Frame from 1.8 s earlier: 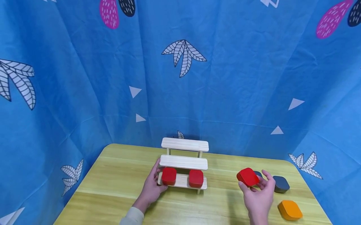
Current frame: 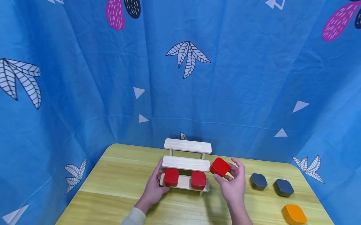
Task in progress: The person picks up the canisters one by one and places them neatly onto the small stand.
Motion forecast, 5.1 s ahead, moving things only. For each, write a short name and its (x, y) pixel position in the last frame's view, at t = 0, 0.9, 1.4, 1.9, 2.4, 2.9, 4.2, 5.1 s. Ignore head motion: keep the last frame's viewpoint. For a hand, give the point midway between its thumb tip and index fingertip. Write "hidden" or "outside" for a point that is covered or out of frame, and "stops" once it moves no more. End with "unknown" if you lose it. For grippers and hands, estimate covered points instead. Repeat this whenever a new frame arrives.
red square canister: (219, 167) (209, 166) (202, 164) (197, 163) (193, 163) (190, 163) (181, 161) (177, 159)
right hand: (224, 165) (213, 162) (205, 161) (200, 160) (196, 160) (193, 160) (184, 158) (180, 156)

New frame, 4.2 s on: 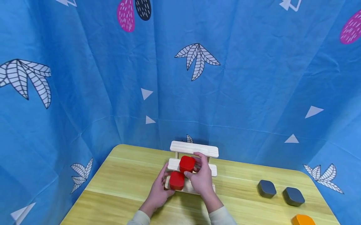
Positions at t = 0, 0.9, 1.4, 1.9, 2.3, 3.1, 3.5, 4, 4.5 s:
red square canister: (187, 164) (183, 162) (181, 162) stops
right hand: (190, 161) (186, 159) (184, 159) (183, 158) (183, 158) (187, 161) (189, 162) (197, 163) (207, 164)

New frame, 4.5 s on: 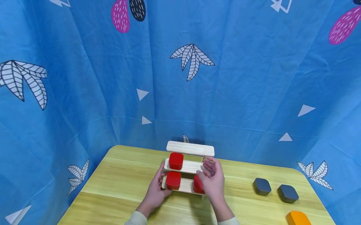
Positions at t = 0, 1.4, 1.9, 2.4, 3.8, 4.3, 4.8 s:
right hand: (203, 163) (224, 169) (234, 171) (243, 175) (255, 181) (258, 182) (260, 183)

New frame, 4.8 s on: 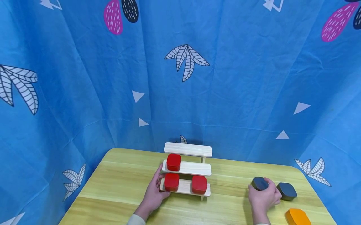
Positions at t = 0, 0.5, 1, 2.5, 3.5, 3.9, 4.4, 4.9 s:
dark gray square canister: (259, 184) (260, 184) (260, 184) (258, 181) (254, 179) (253, 178) (251, 175) (249, 174)
right hand: (258, 182) (260, 183) (262, 182) (261, 180) (256, 178) (255, 177) (254, 176) (252, 175)

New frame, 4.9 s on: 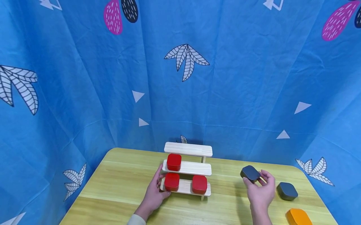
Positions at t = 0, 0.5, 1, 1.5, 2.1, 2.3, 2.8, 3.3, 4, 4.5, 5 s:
dark gray square canister: (250, 174) (248, 174) (244, 174) (240, 172) (233, 171) (229, 170) (223, 169) (218, 169) (214, 169) (211, 168) (208, 167)
right hand: (253, 175) (251, 174) (247, 173) (244, 172) (237, 171) (233, 170) (227, 169) (222, 169) (218, 169) (216, 167) (214, 166)

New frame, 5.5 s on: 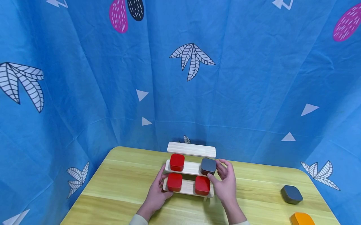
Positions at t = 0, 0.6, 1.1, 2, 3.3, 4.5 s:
right hand: (215, 166) (211, 165) (210, 165) (216, 168) (244, 181) (261, 189)

